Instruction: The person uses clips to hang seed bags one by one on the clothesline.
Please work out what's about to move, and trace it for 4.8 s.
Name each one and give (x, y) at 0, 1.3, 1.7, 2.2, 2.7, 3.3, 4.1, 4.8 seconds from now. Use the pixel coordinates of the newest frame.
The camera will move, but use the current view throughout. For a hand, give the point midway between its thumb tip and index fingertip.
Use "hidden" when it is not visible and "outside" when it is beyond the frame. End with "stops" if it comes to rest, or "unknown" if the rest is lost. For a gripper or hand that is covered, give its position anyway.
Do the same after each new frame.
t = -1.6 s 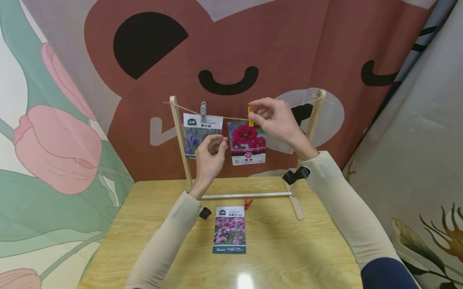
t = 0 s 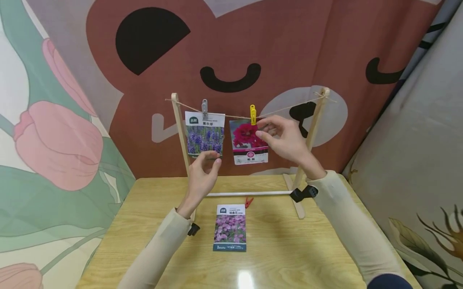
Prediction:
left hand: (221, 157) (216, 172) (216, 176) (218, 183) (219, 189) (219, 197) (221, 206) (221, 215)
right hand: (259, 130) (260, 153) (258, 161) (257, 170) (257, 176) (254, 183) (253, 190) (252, 198)

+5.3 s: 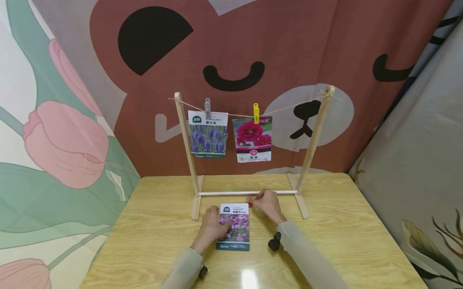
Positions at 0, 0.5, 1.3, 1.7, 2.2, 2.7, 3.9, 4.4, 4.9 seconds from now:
pink-purple flower seed bag: (234, 226) (230, 228) (229, 229) (229, 229) (230, 230) (230, 228) (232, 224) (237, 218) (242, 214)
red clip: (251, 203) (251, 203) (252, 202) (253, 201) (255, 199) (256, 201) (268, 190) (277, 185) (285, 183)
left hand: (226, 217) (223, 221) (222, 221) (222, 220) (219, 215) (218, 216) (221, 210) (227, 205) (231, 201)
right hand: (254, 200) (254, 200) (253, 203) (255, 205) (254, 203) (253, 198) (269, 184) (278, 179) (286, 177)

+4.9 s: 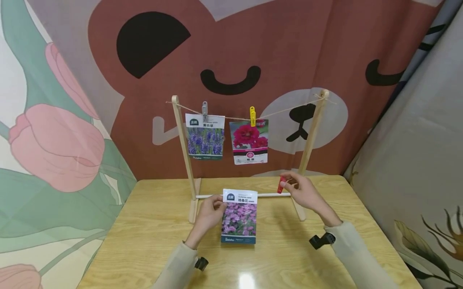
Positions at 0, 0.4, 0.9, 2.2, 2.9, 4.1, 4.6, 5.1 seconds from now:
pink-purple flower seed bag: (239, 216) (245, 212) (250, 208) (264, 194) (270, 188) (279, 173) (281, 169) (284, 162)
red clip: (281, 185) (287, 181) (292, 177) (302, 159) (306, 151) (304, 135) (304, 130) (304, 124)
left hand: (228, 203) (234, 201) (239, 196) (253, 183) (260, 176) (267, 161) (269, 156) (272, 151)
right hand: (282, 179) (287, 176) (293, 171) (305, 155) (308, 147) (307, 129) (308, 123) (309, 118)

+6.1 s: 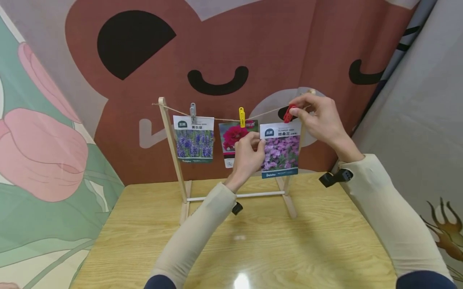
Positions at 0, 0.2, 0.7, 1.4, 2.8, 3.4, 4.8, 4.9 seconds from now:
pink-purple flower seed bag: (280, 150) (280, 148) (281, 145) (282, 141) stops
red clip: (289, 114) (289, 111) (290, 106) (290, 100) (287, 103) (285, 107) stops
left hand: (267, 139) (267, 137) (268, 133) (269, 130) stops
right hand: (294, 107) (292, 105) (294, 98) (294, 92) (289, 96) (287, 100) stops

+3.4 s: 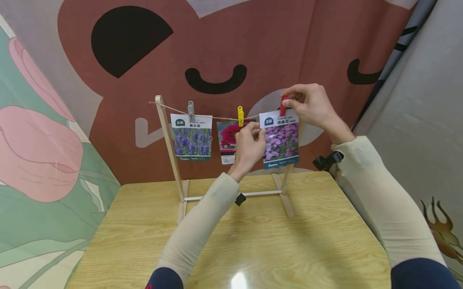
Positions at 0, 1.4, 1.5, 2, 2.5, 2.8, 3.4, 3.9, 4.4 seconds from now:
left hand: (267, 127) (266, 126) (266, 126) (266, 129) (263, 131) (260, 131) (256, 135) (255, 136) (248, 143)
right hand: (285, 99) (283, 101) (283, 101) (282, 101) (283, 100) (285, 100) (288, 103) (292, 115) (294, 127)

